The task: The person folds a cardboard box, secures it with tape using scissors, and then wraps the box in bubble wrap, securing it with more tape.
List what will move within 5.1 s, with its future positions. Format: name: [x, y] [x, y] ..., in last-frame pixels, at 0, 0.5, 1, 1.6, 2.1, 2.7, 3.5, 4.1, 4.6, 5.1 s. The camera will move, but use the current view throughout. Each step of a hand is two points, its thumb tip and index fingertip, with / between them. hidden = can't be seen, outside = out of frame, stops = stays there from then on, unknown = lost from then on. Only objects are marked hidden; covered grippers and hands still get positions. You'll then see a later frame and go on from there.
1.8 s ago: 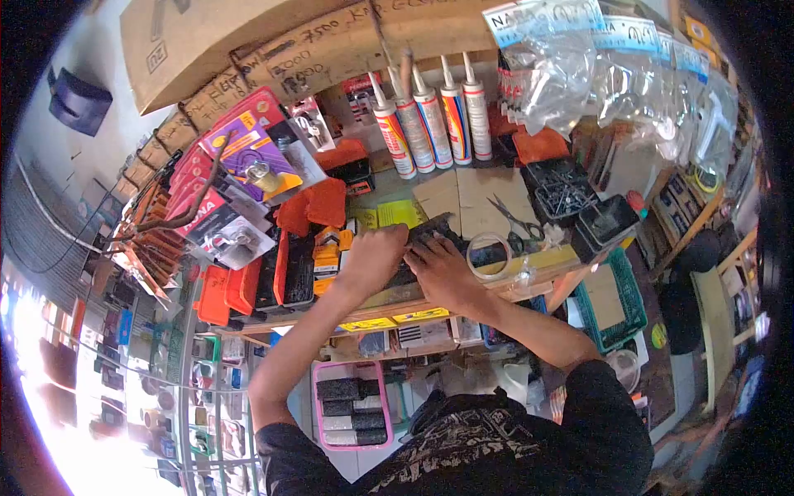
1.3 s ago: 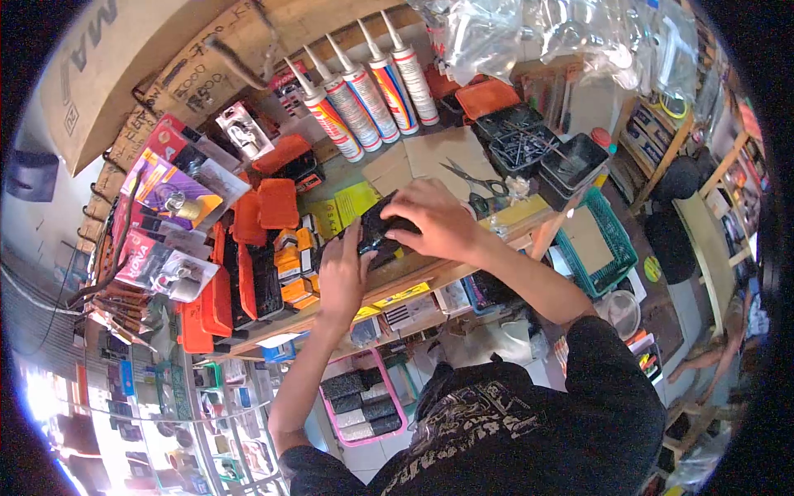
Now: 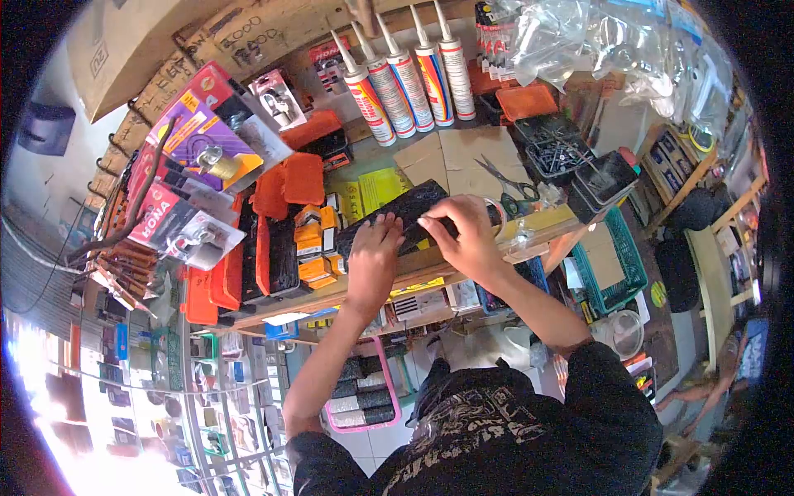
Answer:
roll of clear tape: [493, 217] [493, 217] [493, 217] [489, 242] [487, 339] [557, 403] [520, 388] [529, 412] [532, 421] [535, 434]
left hand: [398, 240]/[398, 222] [399, 238]/[399, 218] [400, 240]/[398, 222] [416, 279]/[398, 241] [448, 350]/[444, 317] [506, 404]/[508, 380] [500, 377]/[505, 370] [530, 403]/[517, 383] [529, 402]/[522, 394] [531, 407]/[528, 408]
right hand: [426, 222]/[433, 216] [529, 258]/[526, 254] [509, 278]/[512, 269] [502, 275]/[499, 270] [532, 363]/[542, 329] [561, 389]/[546, 380] [525, 371]/[527, 366] [525, 394]/[528, 392] [530, 395]/[533, 390] [528, 204]/[530, 192]

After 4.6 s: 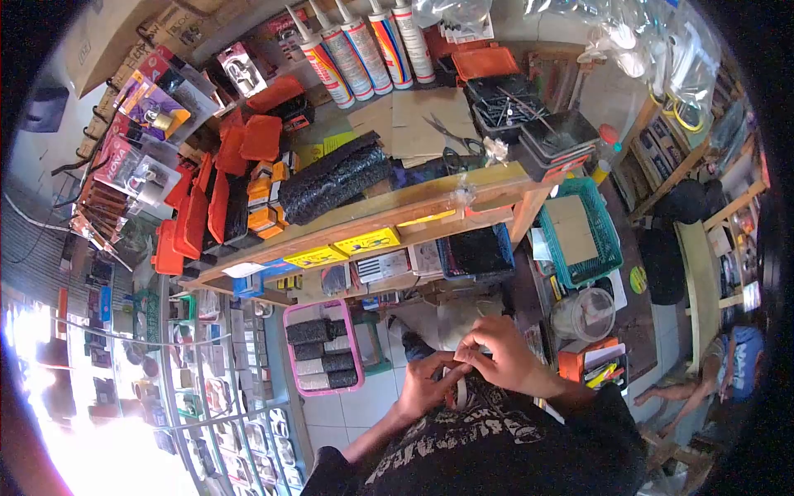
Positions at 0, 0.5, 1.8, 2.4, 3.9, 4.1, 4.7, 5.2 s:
roll of clear tape: [457, 386] [461, 403] [457, 392] [469, 390] [466, 393] [463, 390] [458, 386] [429, 363]
black-handled scissors: [454, 138] [451, 138] [519, 361] [490, 387] [489, 385] [506, 373] [451, 147] [446, 139]
left hand: [464, 367]/[459, 358] [465, 373]/[464, 375] [459, 368]/[464, 364] [453, 369]/[479, 375] [466, 371]/[478, 365] [447, 359]/[465, 336] [469, 406]/[452, 339] [448, 384]/[398, 319]
right hand: [459, 357]/[464, 353] [462, 154]/[466, 142] [534, 391]/[521, 344] [519, 417]/[503, 375] [513, 420]/[504, 371] [530, 405]/[521, 359] [446, 172]/[471, 159] [431, 131]/[435, 131]

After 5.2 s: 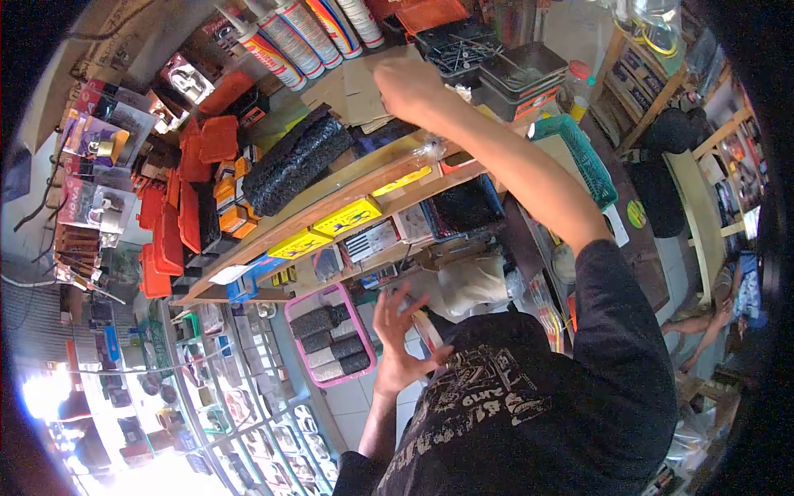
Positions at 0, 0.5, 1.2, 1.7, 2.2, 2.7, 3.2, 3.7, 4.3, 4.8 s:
roll of clear tape: [428, 334] [407, 229] [403, 87] stops
small strip of clear tape: hidden hidden hidden [415, 232] [450, 219] [328, 197] [273, 144] hidden hidden hidden
left hand: [453, 352]/[385, 293] [445, 290]/[338, 248] [396, 336]/[347, 239] [464, 325]/[412, 232] [311, 203]/[283, 169] [291, 152]/[283, 136] [290, 148]/[291, 140] [287, 139]/[274, 129] [284, 147]/[278, 144] [285, 165]/[285, 157]
right hand: [383, 90]/[389, 89] [428, 257]/[428, 247] [396, 223]/[386, 201] [429, 251]/[429, 205] [461, 222]/[480, 198] [331, 242]/[339, 193] [267, 203]/[268, 161] [280, 176]/[271, 137] [292, 175]/[284, 137] [294, 170]/[297, 127]

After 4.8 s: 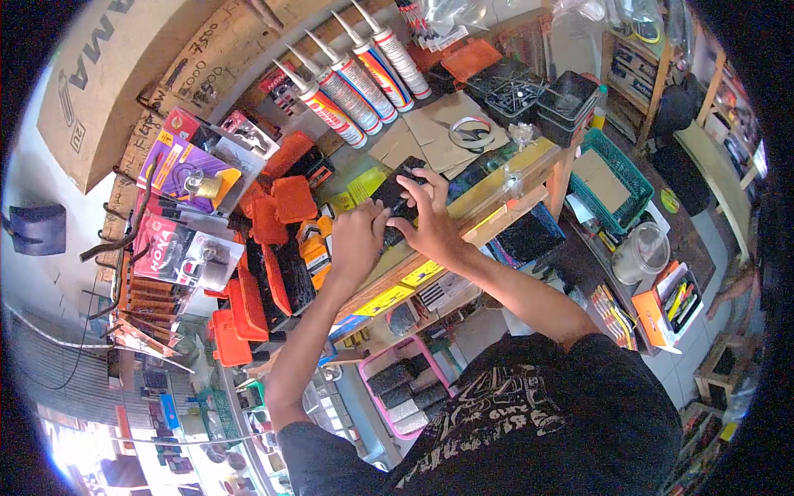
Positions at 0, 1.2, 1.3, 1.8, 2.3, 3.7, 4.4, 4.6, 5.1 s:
left hand: [383, 216]/[379, 209] [387, 226]/[378, 207] [387, 227]/[379, 208] [390, 230]/[383, 205] [390, 235]/[389, 209] [392, 226]/[391, 212] [399, 216]/[389, 215] stops
right hand: [392, 220]/[399, 177] [422, 261]/[415, 214] [418, 257]/[412, 213] [416, 252]/[410, 213] [418, 248]/[412, 214] [401, 220]/[399, 225] [409, 243]/[417, 247] [427, 258]/[433, 261] [475, 166]/[480, 167]

